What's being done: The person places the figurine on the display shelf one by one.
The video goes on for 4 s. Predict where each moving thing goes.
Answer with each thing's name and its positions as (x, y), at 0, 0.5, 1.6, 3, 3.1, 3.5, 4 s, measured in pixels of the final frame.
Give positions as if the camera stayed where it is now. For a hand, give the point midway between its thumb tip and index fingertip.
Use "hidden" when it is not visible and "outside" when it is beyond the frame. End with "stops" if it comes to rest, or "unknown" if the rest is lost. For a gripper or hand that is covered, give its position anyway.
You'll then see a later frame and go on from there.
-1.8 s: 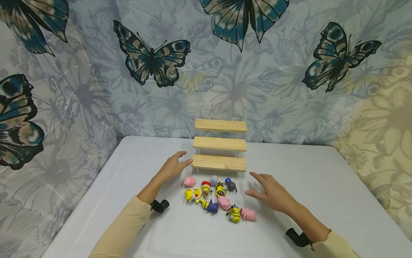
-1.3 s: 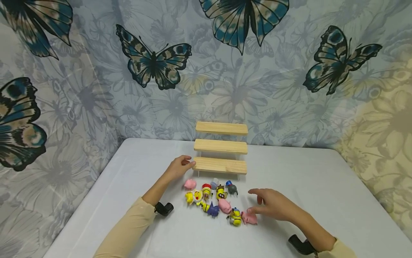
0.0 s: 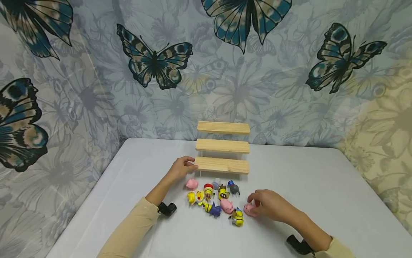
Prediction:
pink pig figurine: (250, 209) (252, 207) (250, 188) (207, 162) (205, 162) stops
right hand: (254, 210) (256, 209) (253, 190) (210, 162) (208, 162) (208, 158) (220, 167)

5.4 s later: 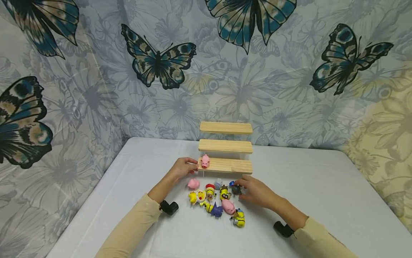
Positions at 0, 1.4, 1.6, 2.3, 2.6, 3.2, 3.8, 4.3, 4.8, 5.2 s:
dark gray and blue figurine: (236, 188) (234, 184) (234, 184) (235, 179) (235, 170) (226, 162) (218, 162) stops
right hand: (242, 193) (244, 184) (244, 183) (245, 178) (246, 169) (235, 160) (226, 158) (223, 155) (232, 163) (239, 184)

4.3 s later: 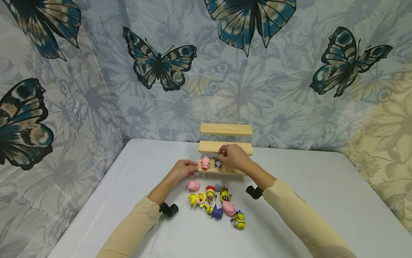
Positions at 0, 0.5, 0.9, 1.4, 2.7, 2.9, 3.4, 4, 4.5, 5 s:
yellow minion figurine with gray and blue details: (239, 221) (239, 221) (239, 221) (239, 221) (239, 216) (239, 216) (240, 216) (241, 213) (243, 211) (243, 202)
right hand: (224, 157) (233, 165) (239, 186) (242, 204) (240, 221) (240, 221) (241, 220) (246, 217) (247, 217) (247, 207)

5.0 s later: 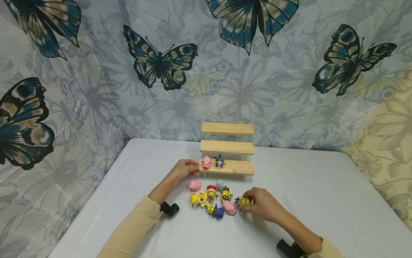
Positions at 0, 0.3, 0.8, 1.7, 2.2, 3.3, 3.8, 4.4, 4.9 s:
yellow minion figurine with gray and blue details: (244, 202) (243, 196) (244, 181) (242, 166) (236, 161) (232, 160) stops
right hand: (248, 207) (248, 200) (250, 182) (248, 166) (241, 160) (238, 160) (241, 164) (237, 189) (232, 207)

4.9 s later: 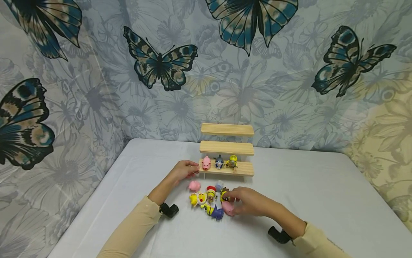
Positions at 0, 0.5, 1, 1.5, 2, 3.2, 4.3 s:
pink pig figurine: (228, 209) (228, 209) (229, 209) (235, 198) (239, 187) (246, 170) (247, 166)
right hand: (232, 207) (231, 211) (232, 211) (238, 198) (242, 189) (250, 170) (251, 165)

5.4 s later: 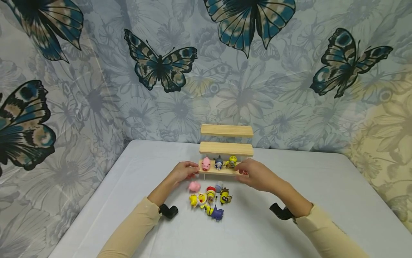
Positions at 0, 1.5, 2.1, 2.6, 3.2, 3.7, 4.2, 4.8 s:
yellow minion figurine with brown details: (225, 196) (227, 202) (232, 206) (234, 208) (232, 200) (232, 186) (232, 172) (230, 156)
right hand: (241, 177) (229, 200) (233, 206) (235, 209) (233, 202) (235, 187) (236, 172) (234, 155)

